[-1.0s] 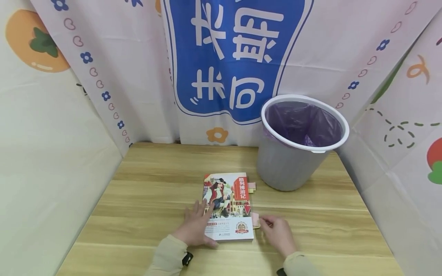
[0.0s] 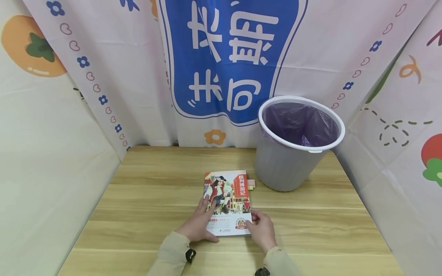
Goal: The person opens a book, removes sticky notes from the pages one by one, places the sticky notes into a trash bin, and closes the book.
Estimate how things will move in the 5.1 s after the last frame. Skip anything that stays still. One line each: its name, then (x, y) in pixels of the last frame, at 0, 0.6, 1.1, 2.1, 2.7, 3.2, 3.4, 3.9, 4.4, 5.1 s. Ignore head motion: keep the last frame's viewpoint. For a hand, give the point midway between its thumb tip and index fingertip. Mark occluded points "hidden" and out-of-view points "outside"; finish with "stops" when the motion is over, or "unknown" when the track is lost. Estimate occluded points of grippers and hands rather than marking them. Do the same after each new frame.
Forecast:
illustrated paperback book: (227, 203) (227, 202) (227, 201) (223, 201) (205, 201) stops
left hand: (212, 219) (212, 218) (212, 217) (168, 189) (143, 190) (168, 196) (175, 196) (179, 201) (181, 204) (207, 211)
right hand: (241, 216) (242, 213) (241, 212) (207, 209) (188, 223) (189, 227) (188, 228) (188, 229) (196, 217) (218, 202)

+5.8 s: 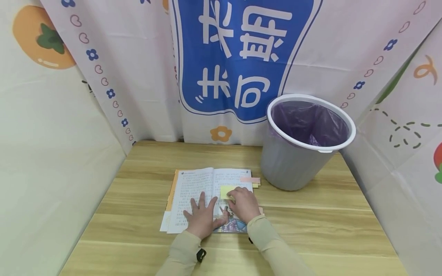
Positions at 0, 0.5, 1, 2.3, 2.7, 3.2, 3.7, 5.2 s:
yellow square sticky note: (229, 192) (229, 189) (230, 189) (239, 184) (245, 181) (255, 173) (271, 159) (311, 120)
right hand: (221, 198) (226, 194) (229, 192) (240, 185) (246, 182) (260, 177) (277, 162) (313, 120)

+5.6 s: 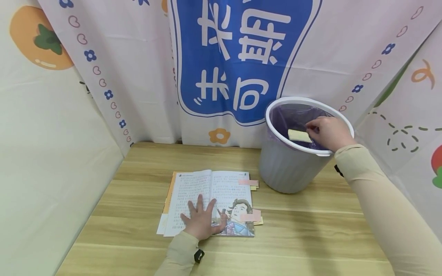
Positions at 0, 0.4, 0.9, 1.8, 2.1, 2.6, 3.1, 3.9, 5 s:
right hand: (301, 128) (302, 127) (304, 115) (279, 184) (271, 205) (259, 219) (248, 218) stops

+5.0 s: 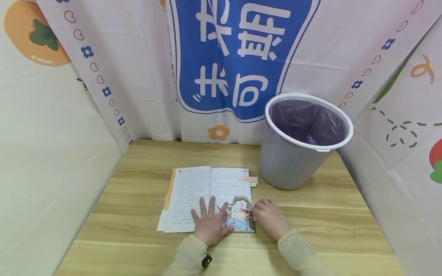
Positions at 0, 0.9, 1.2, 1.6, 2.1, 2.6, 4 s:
pink sticky note strip: (249, 210) (263, 185) (278, 160) (305, 128) (311, 119) (305, 118) hidden
right hand: (248, 211) (259, 186) (279, 166) (307, 134) (313, 124) (306, 122) (294, 134)

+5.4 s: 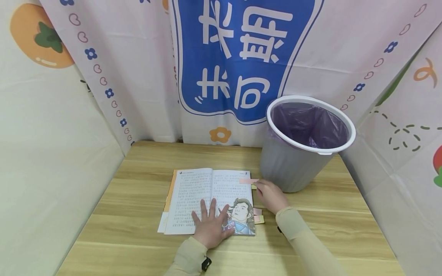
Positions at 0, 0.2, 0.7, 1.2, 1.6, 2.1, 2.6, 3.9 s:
pink sticky note strip: (249, 181) (248, 181) (246, 180) (246, 180) (246, 180) (246, 181) (246, 179) (250, 151)
right hand: (249, 186) (246, 183) (242, 181) (243, 182) (245, 183) (247, 182) (245, 179) (254, 154)

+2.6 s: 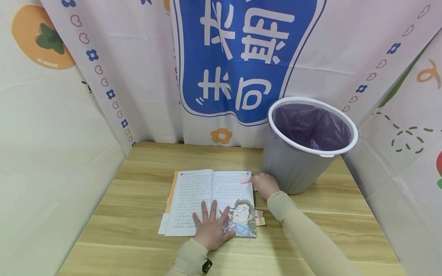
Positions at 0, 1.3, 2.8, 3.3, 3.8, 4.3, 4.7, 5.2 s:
pink sticky note strip: (247, 180) (252, 152) (309, 143) hidden hidden hidden hidden hidden
right hand: (247, 180) (255, 155) (313, 124) (323, 119) (308, 168) (264, 217) (250, 225) (246, 223)

